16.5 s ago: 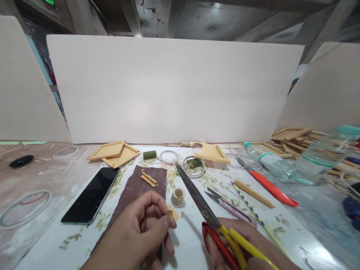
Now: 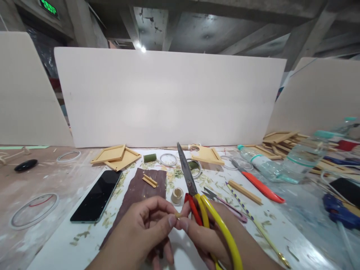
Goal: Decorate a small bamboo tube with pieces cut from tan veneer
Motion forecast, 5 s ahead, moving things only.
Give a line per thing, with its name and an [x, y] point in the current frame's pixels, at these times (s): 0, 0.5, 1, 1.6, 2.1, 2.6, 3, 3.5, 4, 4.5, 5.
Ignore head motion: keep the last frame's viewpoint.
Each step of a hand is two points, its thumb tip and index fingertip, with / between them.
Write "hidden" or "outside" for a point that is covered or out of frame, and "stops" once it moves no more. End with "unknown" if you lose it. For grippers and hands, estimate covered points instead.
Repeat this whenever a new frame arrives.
scissors with yellow and red handles: [195, 195] [193, 199] [191, 204] [188, 205] [189, 205] [189, 204] [189, 204] [186, 208] [189, 207] [189, 203] [190, 201]
small tan veneer piece: [178, 216] [179, 223] [179, 229] [179, 229] [180, 229] [180, 229] [181, 227] [179, 233] [180, 231] [180, 226] [180, 224]
left hand: [183, 212]/[176, 217] [136, 181]/[138, 179] [117, 180]/[120, 168] [184, 226]/[182, 232] [111, 182]/[122, 177] [127, 188]/[137, 182] [185, 231]/[181, 239] [123, 170]/[125, 153] [144, 182]/[151, 171] [142, 188]/[143, 180] [129, 182]/[133, 174]
right hand: [172, 219]/[181, 222] [178, 216]/[184, 226] [177, 222]/[185, 233] [175, 227]/[190, 233] [175, 225]/[184, 230] [175, 225]/[184, 229] [176, 229]/[186, 228] [176, 232]/[186, 235] [178, 229]/[189, 234] [176, 223]/[185, 229] [176, 223]/[186, 228]

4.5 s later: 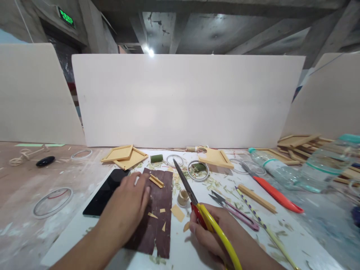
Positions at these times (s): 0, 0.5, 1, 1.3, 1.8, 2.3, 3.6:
left hand: [149, 187]/[150, 179] [137, 180]/[141, 172] [187, 225]/[188, 231] [173, 205]/[173, 211] [121, 183]/[117, 178] [150, 182]/[151, 180] [180, 226]/[181, 233]

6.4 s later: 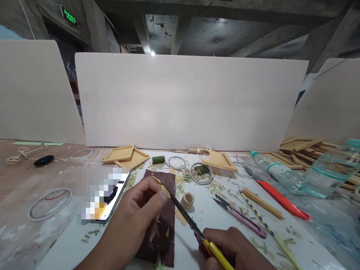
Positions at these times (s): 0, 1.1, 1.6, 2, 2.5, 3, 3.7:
small tan veneer piece: [166, 191] [167, 202] [167, 201] [176, 206] [197, 229] [196, 227] [196, 237]
left hand: [168, 187]/[161, 205] [167, 197]/[159, 211] [165, 199]/[158, 213] [180, 204]/[171, 217] [200, 226]/[193, 236] [191, 223]/[189, 232] [193, 235]/[192, 242]

